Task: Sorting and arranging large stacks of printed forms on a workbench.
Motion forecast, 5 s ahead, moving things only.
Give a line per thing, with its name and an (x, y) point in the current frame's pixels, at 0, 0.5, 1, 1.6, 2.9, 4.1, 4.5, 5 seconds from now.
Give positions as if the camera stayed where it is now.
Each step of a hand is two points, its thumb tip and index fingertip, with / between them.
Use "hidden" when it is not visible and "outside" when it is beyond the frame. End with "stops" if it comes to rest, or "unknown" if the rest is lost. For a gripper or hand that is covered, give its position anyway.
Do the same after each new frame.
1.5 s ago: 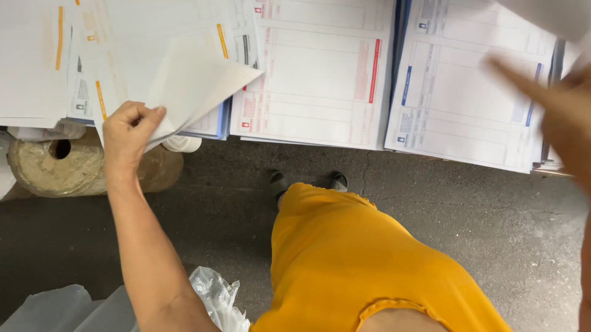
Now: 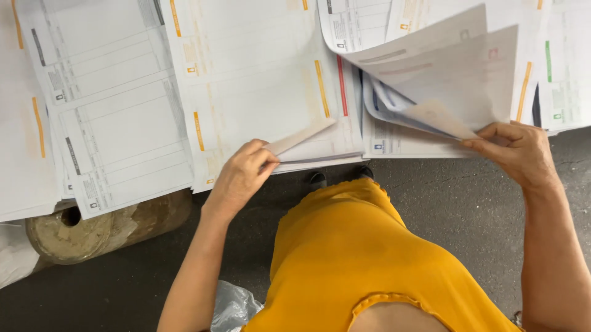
set of printed forms with orange-marked top sheet: (443, 60) (532, 6) outside outside outside outside outside outside
set of printed forms with orange-marked top sheet: (249, 78) (291, 41) (420, 53) (427, 71) outside hidden hidden hidden
left hand: (278, 164)/(274, 162) (251, 130)/(241, 125) (439, 159)/(432, 157) (414, 171)/(403, 165) outside (457, 89)/(452, 61) (462, 87)/(453, 60) (515, 70)/(506, 34)
right hand: (471, 143)/(472, 136) outside outside outside outside outside outside outside

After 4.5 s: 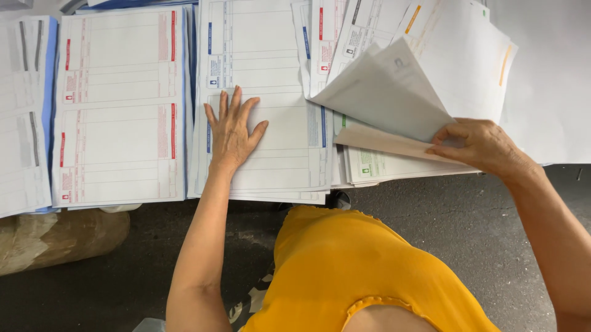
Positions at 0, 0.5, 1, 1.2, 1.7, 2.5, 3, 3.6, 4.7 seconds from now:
set of printed forms with orange-marked top sheet: (420, 78) (445, 3) outside (481, 5) outside (529, 90) hidden hidden hidden
left hand: (268, 123)/(257, 100) (293, 108)/(281, 78) outside outside outside (375, 168)/(374, 131) (293, 138)/(295, 124) (7, 299)/outside outside
right hand: (431, 152)/(437, 146) (487, 38)/(477, 26) unknown

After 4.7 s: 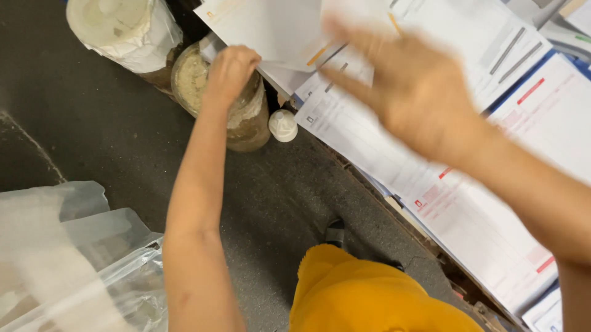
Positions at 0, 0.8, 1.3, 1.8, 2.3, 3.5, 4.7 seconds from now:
set of printed forms with orange-marked top sheet: (282, 28) (435, 106) (513, 144) outside (576, 185) (543, 181) outside
set of printed forms with orange-marked top sheet: hidden (306, 34) outside (379, 64) (387, 60) (415, 48) (454, 130)
left hand: (253, 59)/(255, 61) (260, 47)/(253, 41) (236, 7)/outside (356, 156)/(377, 142) (358, 134)/(354, 130) (375, 79)/(390, 65) (434, 228)/(447, 224)
right hand: (371, 78)/(347, 65) (395, 177)/(401, 177) unknown

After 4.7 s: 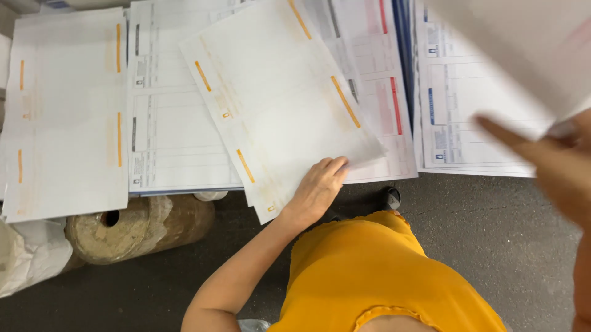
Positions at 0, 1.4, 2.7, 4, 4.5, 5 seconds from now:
set of printed forms with orange-marked top sheet: (522, 46) (541, 87) outside outside outside outside
set of printed forms with orange-marked top sheet: (282, 106) (408, 118) (535, 94) (543, 106) (573, 82) outside
left hand: (340, 182)/(344, 171) (460, 172)/(477, 162) (537, 190)/(521, 189) (573, 198)/(570, 199) (539, 152)/(560, 131) outside
right hand: (548, 137)/(527, 125) (555, 153)/(563, 158) outside outside outside outside

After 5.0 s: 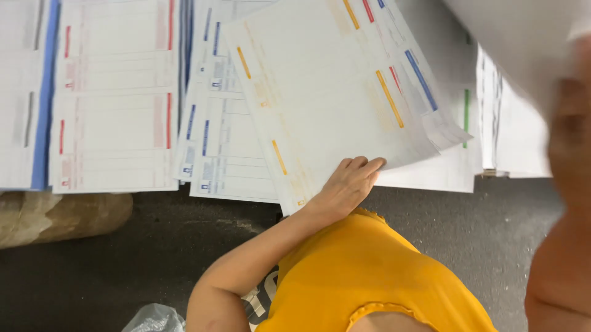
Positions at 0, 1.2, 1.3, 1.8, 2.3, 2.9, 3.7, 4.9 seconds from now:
set of printed forms with orange-marked top sheet: (526, 46) hidden hidden (471, 67) (462, 82) (493, 91) (531, 90) hidden
left hand: (369, 180)/(371, 176) (274, 17)/outside (276, 23)/outside (334, 33)/outside (319, 60)/(288, 3) (342, 60)/(329, 11) (281, 136)/(272, 110) outside

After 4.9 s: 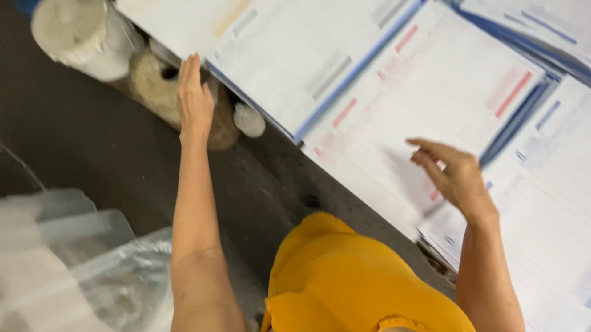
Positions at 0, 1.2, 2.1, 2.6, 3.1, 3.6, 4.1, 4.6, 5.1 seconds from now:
set of printed forms with orange-marked top sheet: (185, 18) (200, 5) (329, 46) (324, 40) (336, 41) (413, 95) (440, 119) (433, 132) (437, 133)
set of printed forms with orange-marked top sheet: hidden hidden (215, 7) (222, 11) outside outside (255, 28) (256, 25) (265, 30)
left hand: (203, 82)/(194, 52) (210, 43)/(211, 42) (194, 54)/(191, 49) (178, 46)/(169, 42) (167, 32)/(164, 16) (175, 41)/(191, 39) (268, 117)/(277, 105) (265, 98)/(264, 95) (256, 78)/(242, 85)
right hand: (420, 155)/(416, 138) (284, 86)/(269, 62) (289, 129)/(297, 120) (292, 114)/(301, 113) (346, 81)/(354, 71) (390, 183)/(388, 173) (382, 211)/(386, 201) (417, 194)/(416, 198) (423, 196)/(419, 205)

